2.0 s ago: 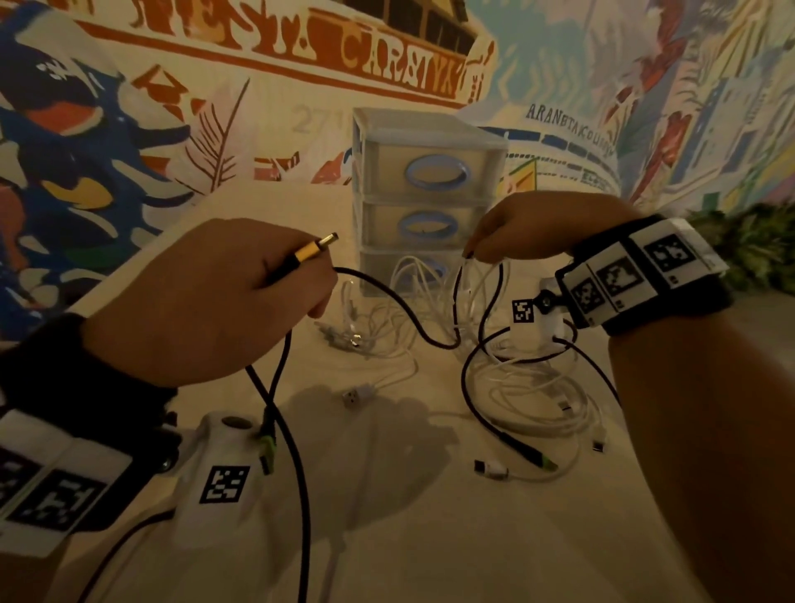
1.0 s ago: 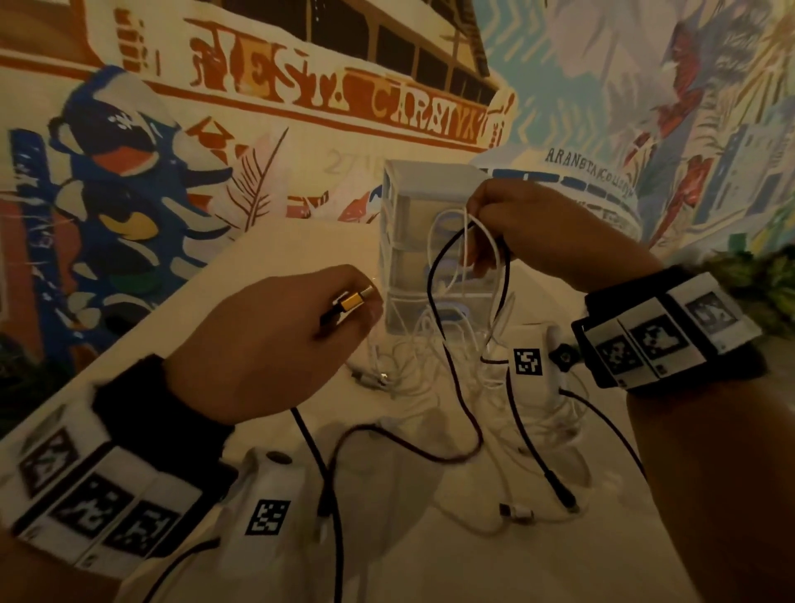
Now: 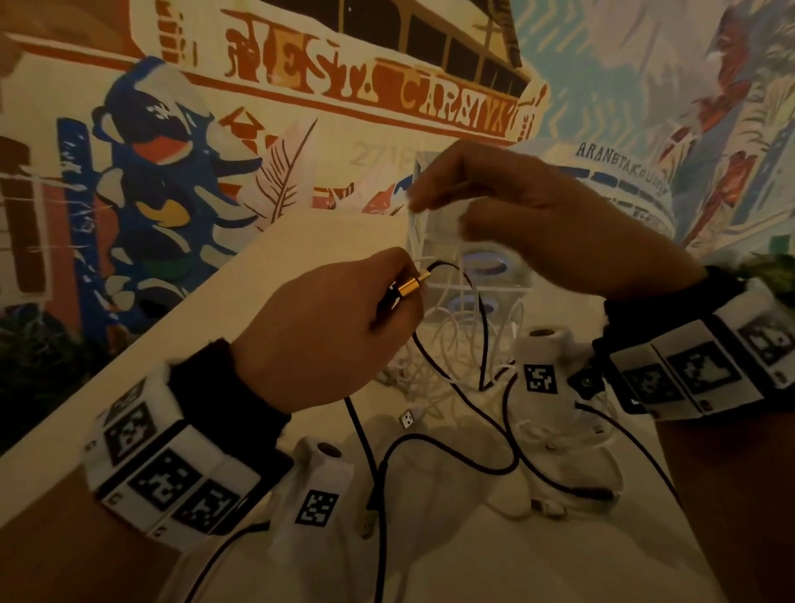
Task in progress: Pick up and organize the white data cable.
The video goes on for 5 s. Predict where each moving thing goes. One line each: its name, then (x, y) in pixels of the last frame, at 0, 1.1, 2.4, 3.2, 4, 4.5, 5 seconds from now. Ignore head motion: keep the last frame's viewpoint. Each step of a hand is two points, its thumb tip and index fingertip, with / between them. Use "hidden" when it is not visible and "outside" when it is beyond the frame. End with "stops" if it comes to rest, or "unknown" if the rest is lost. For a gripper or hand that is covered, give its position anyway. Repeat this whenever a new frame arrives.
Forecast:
black cable with gold plug: (360, 435) (354, 439) (357, 445) (355, 445) (376, 433) (363, 419) (359, 420)
black USB cable with green tips: (466, 379) (488, 382) (498, 349) (510, 373) (505, 376) (516, 353) (504, 349)
left hand: (424, 288)/(405, 302) (419, 300)/(384, 324) (431, 314)/(388, 335) (432, 318)/(392, 337) (424, 259)/(436, 280) (386, 242)/(391, 278) (382, 244)/(389, 279)
right hand: (451, 216)/(417, 204) (475, 217)/(479, 243) (491, 195)/(488, 232) (489, 172)/(494, 213) (435, 218)/(439, 241) (510, 269)/(537, 288) (492, 322)/(518, 334)

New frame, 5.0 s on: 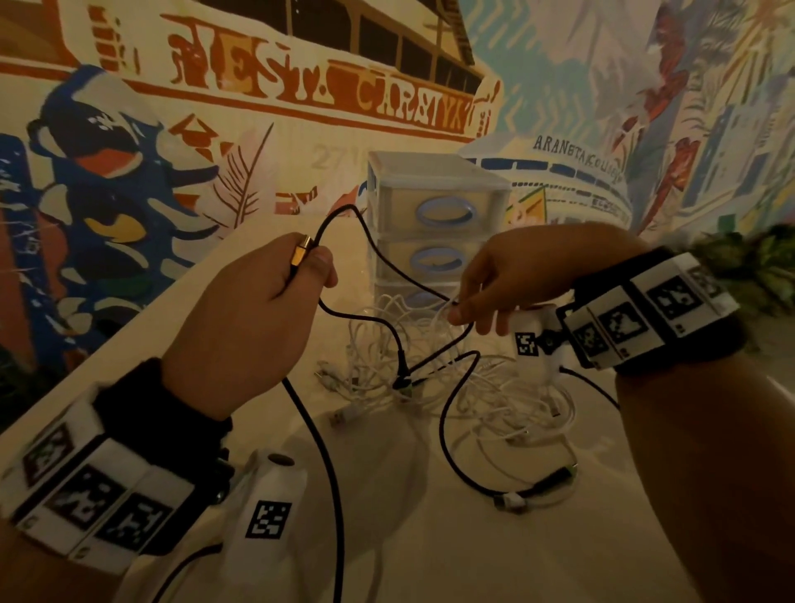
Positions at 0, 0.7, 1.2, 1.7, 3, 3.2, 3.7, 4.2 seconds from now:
black cable with gold plug: (311, 425) (304, 423) (311, 449) (301, 445) (298, 452) stops
black USB cable with green tips: (453, 342) (447, 330) (422, 354) (428, 359) (430, 366) (435, 357) (420, 366) (436, 376)
tangled white data cables: (447, 379) (435, 361) (423, 368) (426, 374) (430, 381) stops
left hand: (322, 246)/(333, 281) (323, 223)/(347, 232) (368, 282)/(381, 220) (340, 290)/(343, 275) (359, 302)/(326, 330) (365, 302)/(324, 335) (363, 302)/(357, 317) (360, 302)/(332, 324)
right hand: (443, 316)/(471, 326) (412, 255)/(432, 271) (372, 272)/(377, 275) (400, 280)/(398, 278) (376, 239)/(362, 259) (421, 176)/(403, 198) (372, 289)/(323, 178) (389, 229)/(381, 258)

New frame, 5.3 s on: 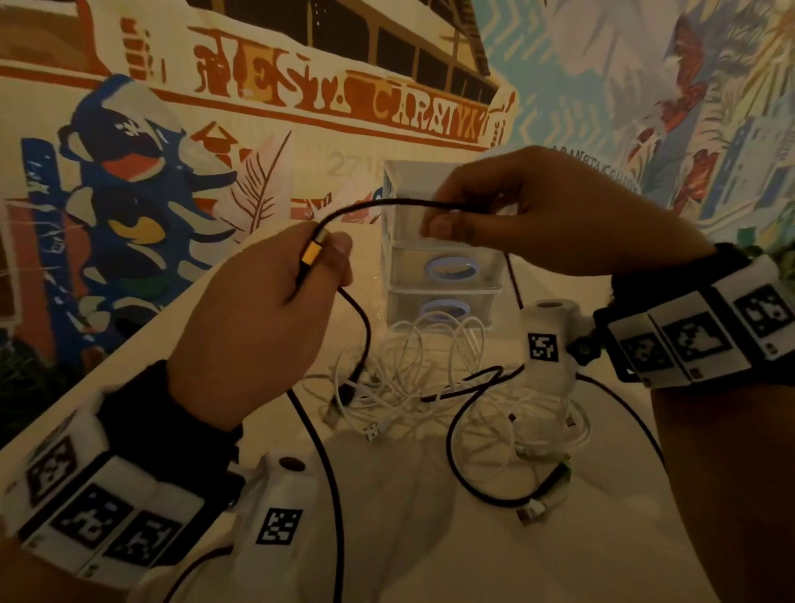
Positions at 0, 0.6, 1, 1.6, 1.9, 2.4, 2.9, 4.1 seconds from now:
black cable with gold plug: (313, 435) (318, 438) (329, 465) (329, 464) (317, 452) (325, 459) (332, 473) (404, 430)
black USB cable with green tips: (472, 379) (474, 347) (451, 383) (441, 401) (427, 378) (430, 387) (443, 388) (506, 392)
tangled white data cables: (447, 392) (447, 392) (447, 392) (447, 392) (447, 392) (447, 392) (447, 392) (508, 371)
left hand: (343, 233)/(345, 282) (365, 242)/(323, 303) (431, 326)/(353, 331) (421, 312)/(361, 330) (381, 285)/(338, 322) (382, 291)/(342, 330) (410, 337)/(355, 358) (494, 285)/(498, 306)
right hand: (433, 218)/(423, 221) (512, 171)/(515, 236) (399, 248)/(373, 243) (397, 282)/(374, 267) (444, 260)/(439, 244) (445, 297)/(470, 354) (484, 308)/(468, 319) (472, 228)/(502, 265)

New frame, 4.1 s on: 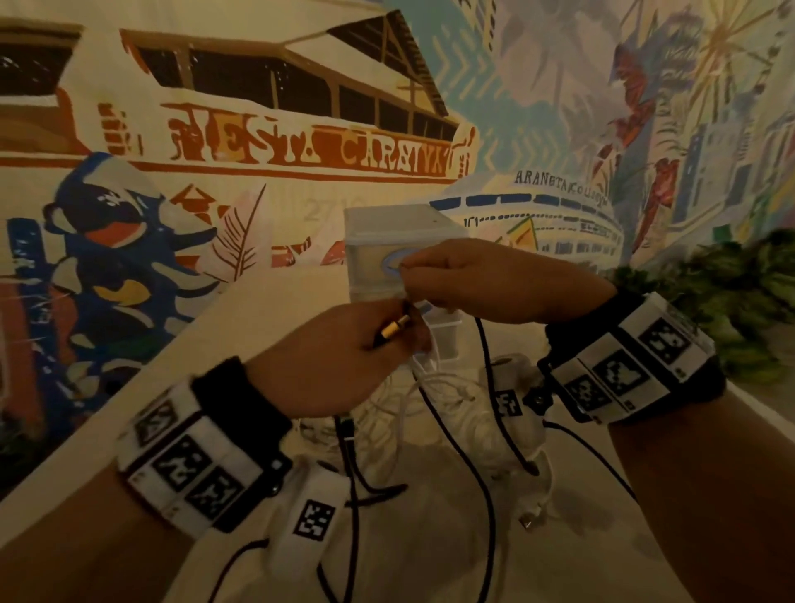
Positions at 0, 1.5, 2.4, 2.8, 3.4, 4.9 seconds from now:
black cable with gold plug: (350, 479) (335, 487) (332, 495) (334, 493) (333, 500) (332, 493)
black USB cable with green tips: (447, 429) (419, 310) (411, 355) (413, 361) (446, 366) (458, 362)
tangled white data cables: (441, 410) (430, 437) (433, 446) (436, 450) (443, 453) (437, 422)
left hand: (425, 328)/(436, 345) (390, 377)/(366, 388) (393, 351)/(378, 369) (390, 363)/(360, 385) (399, 366)/(358, 399) (400, 345)/(378, 367)
right hand: (401, 276)/(432, 307) (474, 195)/(493, 232) (410, 318)/(362, 247) (396, 311)/(425, 326) (464, 321)/(438, 326) (438, 281)/(461, 314)

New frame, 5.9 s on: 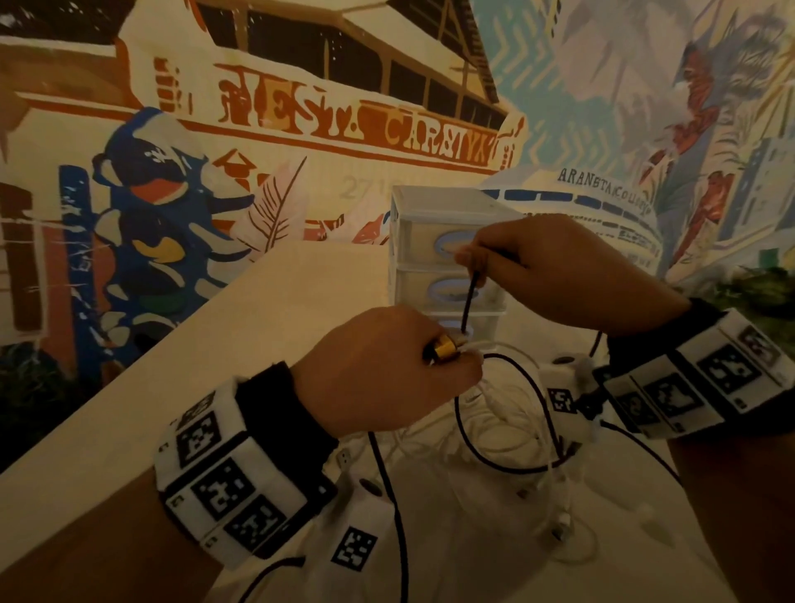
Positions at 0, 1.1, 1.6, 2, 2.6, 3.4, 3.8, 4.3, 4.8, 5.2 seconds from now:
black cable with gold plug: (385, 472) (392, 467) (383, 459) (376, 459) (386, 465) (383, 469) (381, 466) (381, 461) (370, 438) (376, 440)
black USB cable with green tips: (503, 361) (516, 364) (541, 367) (546, 371) (530, 383) (528, 385) (526, 380) (530, 359) (527, 355) (543, 344)
tangled white data cables: (491, 429) (499, 413) (500, 402) (500, 411) (487, 418) stops
left hand: (482, 342)/(426, 373) (451, 326)/(446, 346) (458, 311)/(434, 342) (452, 303)/(429, 341) (467, 326)/(449, 320) (469, 334)/(447, 340) (456, 335)/(437, 349) (482, 346)/(429, 324) (401, 241)/(385, 291) (412, 246)/(407, 297)
right hand: (462, 249)/(480, 284) (485, 346)/(470, 347) (507, 272)/(498, 296) (500, 259)/(503, 270) (459, 276)/(453, 281) (469, 254)/(470, 277) (475, 246)/(481, 272) (515, 186)/(508, 209) (496, 276)/(517, 286) (550, 213)/(565, 266)

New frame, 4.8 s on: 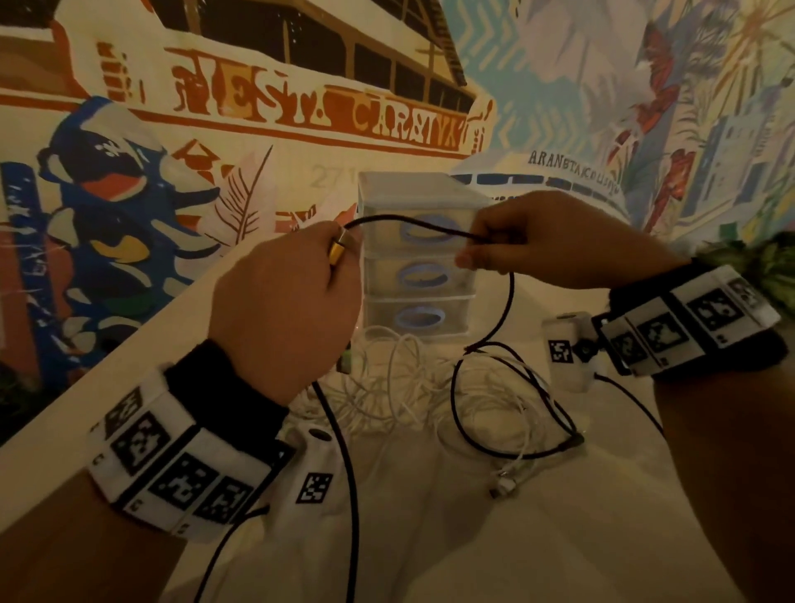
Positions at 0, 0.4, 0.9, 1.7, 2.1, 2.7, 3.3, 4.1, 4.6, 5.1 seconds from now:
black cable with gold plug: (337, 428) (344, 429) (364, 445) (344, 432) (356, 444) (363, 456) (356, 448) (284, 395) outside outside
black USB cable with green tips: (491, 336) (507, 324) (451, 250) (441, 282) (439, 276) (424, 264) (409, 255) (294, 175) (318, 287) (183, 564)
left hand: (357, 227)/(345, 279) (370, 232)/(370, 284) (409, 258)/(415, 260) (366, 243)/(355, 286) (397, 268)/(406, 270) (414, 281)/(404, 295) (426, 274)/(424, 240) (274, 153)/(296, 182) (333, 288)/(378, 336) (230, 474)/(309, 593)
right hand: (458, 259)/(481, 269) (509, 193)/(528, 246) (425, 188)/(422, 224) (472, 321)/(483, 304) (469, 186)/(468, 240) (448, 186)/(434, 238) (443, 176)/(435, 240) (459, 256)/(494, 297) outside unknown

